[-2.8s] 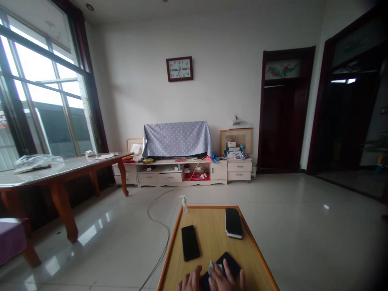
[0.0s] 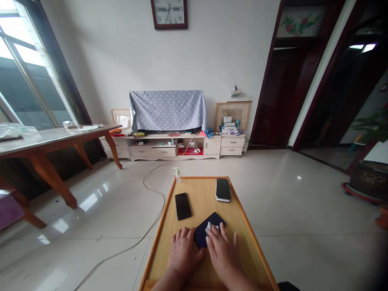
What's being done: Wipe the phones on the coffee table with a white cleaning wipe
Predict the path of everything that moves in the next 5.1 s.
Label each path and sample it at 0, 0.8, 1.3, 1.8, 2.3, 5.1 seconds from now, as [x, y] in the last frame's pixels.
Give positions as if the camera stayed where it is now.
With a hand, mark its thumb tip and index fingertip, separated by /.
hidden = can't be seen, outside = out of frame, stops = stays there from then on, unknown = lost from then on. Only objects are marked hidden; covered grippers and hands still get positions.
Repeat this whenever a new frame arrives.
white cleaning wipe: [210, 227] [204, 223] [200, 224] [198, 228] [202, 237] [208, 223]
right hand: [208, 239]/[206, 230] [203, 232]/[199, 225] [200, 232]/[195, 225] [198, 238]/[193, 229] [200, 248]/[196, 239] [206, 232]/[203, 226]

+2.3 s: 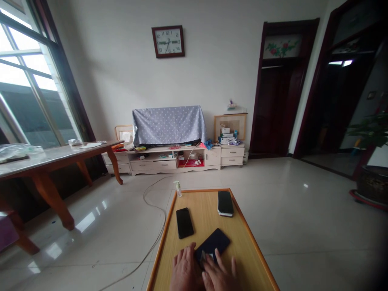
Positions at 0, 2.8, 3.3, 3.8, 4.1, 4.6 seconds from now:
white cleaning wipe: [205, 257] [212, 240] [215, 243] [217, 245] [213, 238] [215, 232]
right hand: [203, 270]/[199, 259] [209, 251]/[206, 245] [213, 250]/[210, 244] [215, 252]/[213, 245] [210, 249]/[208, 242] [213, 241]/[210, 235]

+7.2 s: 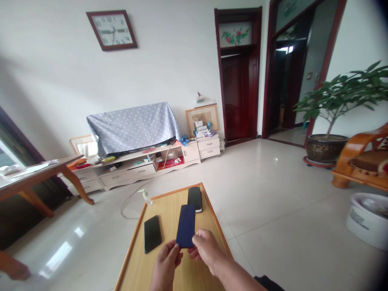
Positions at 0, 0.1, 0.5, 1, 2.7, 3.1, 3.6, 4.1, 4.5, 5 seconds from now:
dark blue phone: [186, 226] [188, 222] [192, 209] [193, 201] stops
black phone: [152, 234] [152, 234] [152, 234] [152, 234] [153, 231] [152, 233] [168, 255] [178, 275] [175, 283] [176, 283]
white cleaning wipe: hidden hidden [197, 247] [197, 247] [197, 247] [194, 244] [195, 252] [188, 279] [186, 280] outside
right hand: [193, 238]/[193, 243] [193, 232]/[194, 237] [197, 213]/[198, 218] [197, 210]/[200, 207] [190, 225]/[192, 228] [190, 246]/[191, 244] [198, 255]/[192, 256] [189, 286]/[181, 287] [185, 290]/[177, 290] outside

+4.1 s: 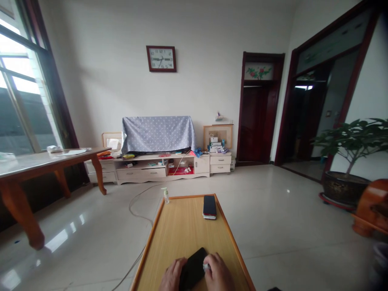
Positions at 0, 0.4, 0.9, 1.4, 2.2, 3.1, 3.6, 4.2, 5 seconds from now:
black phone: [193, 268] [189, 277] [190, 281] [188, 285] [186, 284] [185, 284] [183, 286] [189, 283] [185, 283]
white cleaning wipe: [207, 268] [207, 267] [187, 287] [195, 277] [200, 264] [199, 260] [199, 258] [185, 264] [201, 260]
left hand: outside/[189, 262] outside/[177, 275] outside/[176, 284] outside/[175, 288] outside/[174, 284] outside/[173, 282] outside/[172, 280] outside/[171, 275] outside/[172, 278]
right hand: [212, 269]/[205, 267] [211, 269]/[203, 268] outside outside/[186, 286] [193, 284]/[195, 270] [191, 277]/[190, 268] [191, 273]/[189, 266] [175, 285]/[178, 271] [195, 280]/[196, 265]

